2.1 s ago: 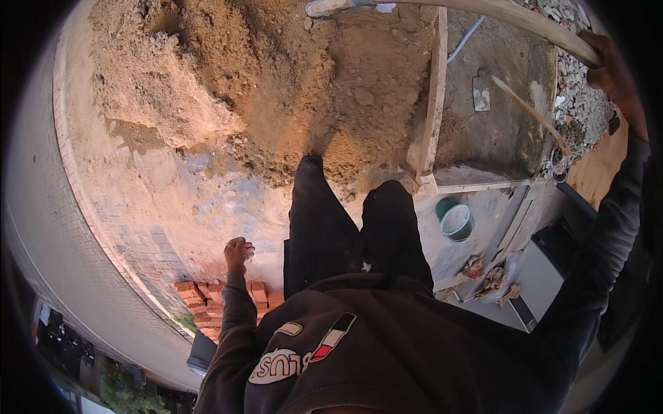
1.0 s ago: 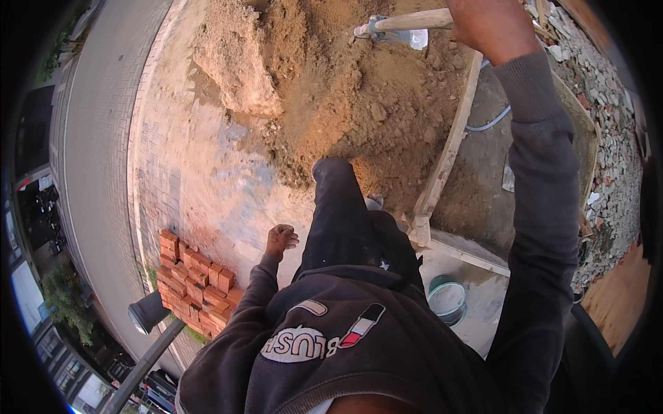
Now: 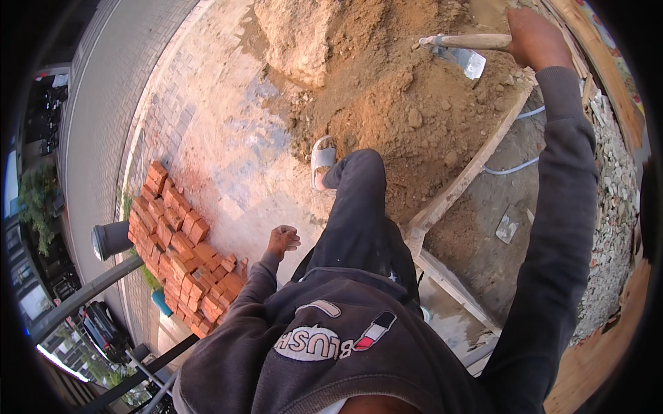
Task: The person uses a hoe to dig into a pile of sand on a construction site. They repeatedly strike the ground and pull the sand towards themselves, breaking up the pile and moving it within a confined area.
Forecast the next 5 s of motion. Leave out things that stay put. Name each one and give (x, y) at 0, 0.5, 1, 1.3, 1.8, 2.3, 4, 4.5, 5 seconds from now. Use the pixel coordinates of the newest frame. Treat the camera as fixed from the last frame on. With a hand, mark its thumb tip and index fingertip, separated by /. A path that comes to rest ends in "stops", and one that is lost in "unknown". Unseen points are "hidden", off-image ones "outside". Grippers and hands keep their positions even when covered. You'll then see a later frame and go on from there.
long wooden-handled hoe with metal blade: (463, 41) (459, 33) (445, 30) (451, 31) (447, 29) (446, 29) hidden hidden (451, 23)
left hand: (292, 231)/(295, 230) (295, 220)/(298, 220) (297, 233)/(299, 232) (302, 228)/(304, 228) (305, 218)/(307, 218) (296, 218)/(298, 219) (298, 216)/(299, 216) (297, 234)/(300, 234) (298, 223)/(300, 223)
right hand: (521, 49)/(527, 44) (523, 46)/(525, 34) (509, 27)/(506, 11) (518, 21)/(509, 1) (510, 30)/(511, 15) (504, 24)/(507, 7) unknown

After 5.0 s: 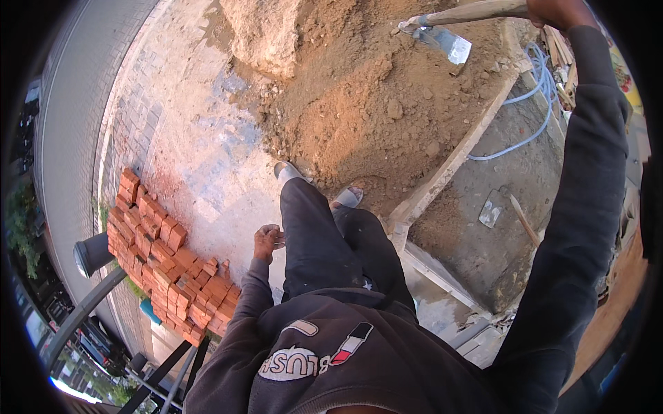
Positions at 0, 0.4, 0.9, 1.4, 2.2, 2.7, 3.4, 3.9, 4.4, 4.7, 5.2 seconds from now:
long wooden-handled hoe with metal blade: (456, 14) (470, 23) (450, 69) (406, 87) (287, 98) (228, 126) (251, 101) (283, 131) (293, 162) (234, 128) (260, 145)
left hand: (279, 227)/(282, 226) (272, 190)/(274, 190) (356, 119)/(360, 127) (411, 135)/(406, 139) (331, 137)/(329, 139) (263, 138)/(264, 141) (290, 129)/(291, 133) (307, 145)/(320, 153) (325, 170)/(326, 171) (268, 140)/(271, 142) (294, 168)/(294, 173)
right hand: (551, 21)/(551, 8) (553, 54)/(558, 44) (497, 171)/(502, 159) (372, 220)/(386, 213) (362, 236)/(370, 223) (289, 195)/(297, 182) (284, 166)/(289, 161) (354, 254)/(360, 243) (391, 261)/(394, 246) (288, 190)/(293, 181) (286, 214)/(297, 206)

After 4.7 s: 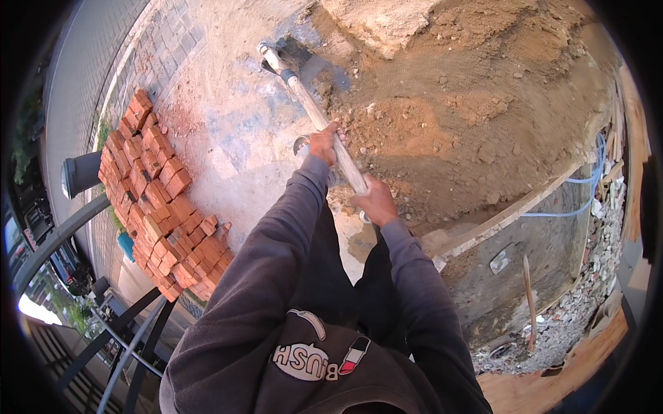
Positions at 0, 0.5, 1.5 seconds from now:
long wooden-handled hoe with metal blade: (302, 95) (328, 128) (374, 191)
left hand: (338, 123)/(340, 127) (357, 168)/(355, 173) (404, 209)/(403, 211)
right hand: (354, 200)/(360, 188) (347, 230)/(356, 220) (446, 312)/(451, 302)

